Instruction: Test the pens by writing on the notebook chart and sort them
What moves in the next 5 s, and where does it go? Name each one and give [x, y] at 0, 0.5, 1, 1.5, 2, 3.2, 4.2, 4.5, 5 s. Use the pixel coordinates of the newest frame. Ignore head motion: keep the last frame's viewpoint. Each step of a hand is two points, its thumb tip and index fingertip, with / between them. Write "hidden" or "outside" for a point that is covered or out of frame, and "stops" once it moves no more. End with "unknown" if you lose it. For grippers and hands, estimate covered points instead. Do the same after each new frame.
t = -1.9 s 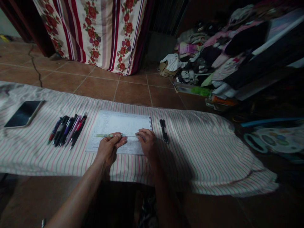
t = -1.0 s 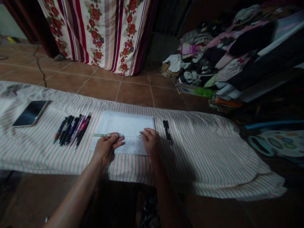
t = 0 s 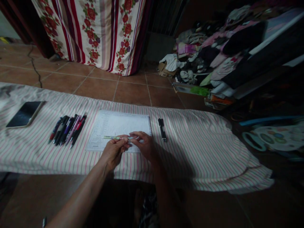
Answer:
light green pen: [118, 137] [121, 137] [117, 139] [117, 139] [117, 139] [116, 139] [113, 139] stops
left hand: [129, 139]/[128, 137] [126, 141]/[127, 139] [123, 143]/[125, 140] [123, 143]/[125, 140] [123, 142]/[125, 139] [122, 142]/[124, 140] [117, 142]/[119, 139] stops
right hand: [132, 139]/[130, 135] [137, 136]/[135, 136] [142, 135]/[140, 135] [143, 136]/[141, 136] [136, 138]/[135, 138] [136, 137]/[134, 138] [137, 135]/[135, 133] stops

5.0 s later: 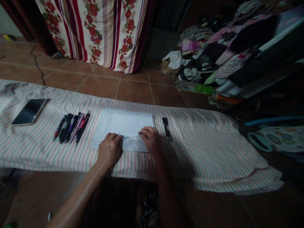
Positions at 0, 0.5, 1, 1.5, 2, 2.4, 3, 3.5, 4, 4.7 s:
light green pen: [116, 138] [117, 138] [115, 137] [114, 136] [122, 139] [121, 138] [121, 139] [123, 140] stops
left hand: [121, 141]/[123, 138] [122, 140]/[124, 138] [118, 137]/[120, 134] [118, 137]/[121, 134] [124, 139]/[127, 135] [123, 139]/[125, 134] [122, 139]/[125, 135] [125, 140]/[129, 138] stops
right hand: [141, 134]/[138, 134] [140, 133]/[139, 134] [147, 130]/[142, 131] [147, 130]/[143, 131] [137, 133]/[133, 129] [141, 134]/[138, 131] [139, 134]/[137, 136] [140, 133]/[138, 135] [139, 134]/[137, 136] [138, 134]/[135, 136]

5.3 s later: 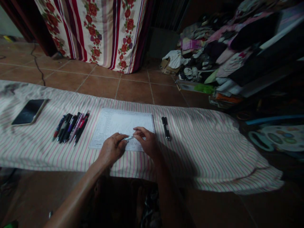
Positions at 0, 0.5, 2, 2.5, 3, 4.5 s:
right hand: [135, 135]/[133, 130] [138, 132]/[136, 128] [138, 129]/[137, 128] [137, 129]/[137, 128] [137, 130]/[137, 129] [134, 133]/[133, 131]

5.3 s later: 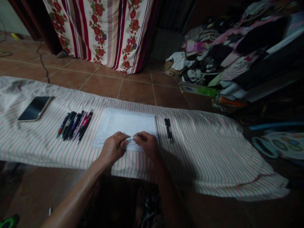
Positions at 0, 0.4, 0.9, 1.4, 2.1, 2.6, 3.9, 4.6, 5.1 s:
right hand: [135, 136]/[134, 139] [135, 133]/[136, 146] [138, 136]/[136, 131] [137, 135]/[137, 143] [136, 136]/[134, 141] [135, 136]/[133, 138] [136, 136]/[135, 138] [135, 136]/[134, 137] [136, 133]/[134, 136]

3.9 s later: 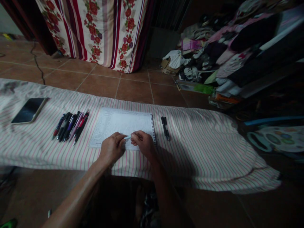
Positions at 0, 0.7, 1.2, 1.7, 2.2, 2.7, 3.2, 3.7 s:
light green pen: [124, 138] [125, 138] [125, 137] [125, 136] [114, 137] stops
left hand: [124, 139]/[127, 138] [124, 139]/[127, 137] [124, 139]/[127, 136] [125, 137]/[127, 135] [108, 130]/[112, 126] stops
right hand: [132, 135]/[131, 137] [132, 135]/[131, 136] [132, 132]/[130, 134] [132, 131]/[131, 130] [118, 151]/[117, 132] [118, 150]/[115, 136] [118, 149]/[117, 136] [116, 149]/[114, 138]

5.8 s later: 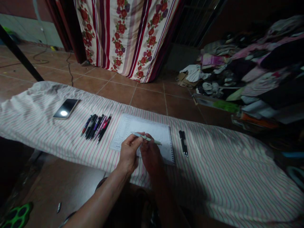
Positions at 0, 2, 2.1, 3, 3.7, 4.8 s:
light green pen: [146, 138] [144, 121] [149, 122] [228, 156] [215, 145] [215, 145]
slim black pen with silver tip: [102, 132] [102, 132] [102, 132] [102, 132] [101, 128] [127, 134]
left hand: [144, 137]/[143, 134] [130, 146]/[132, 141] [131, 147]/[132, 142] [132, 144]/[131, 140] [102, 135]/[102, 135] [133, 139]/[132, 135]

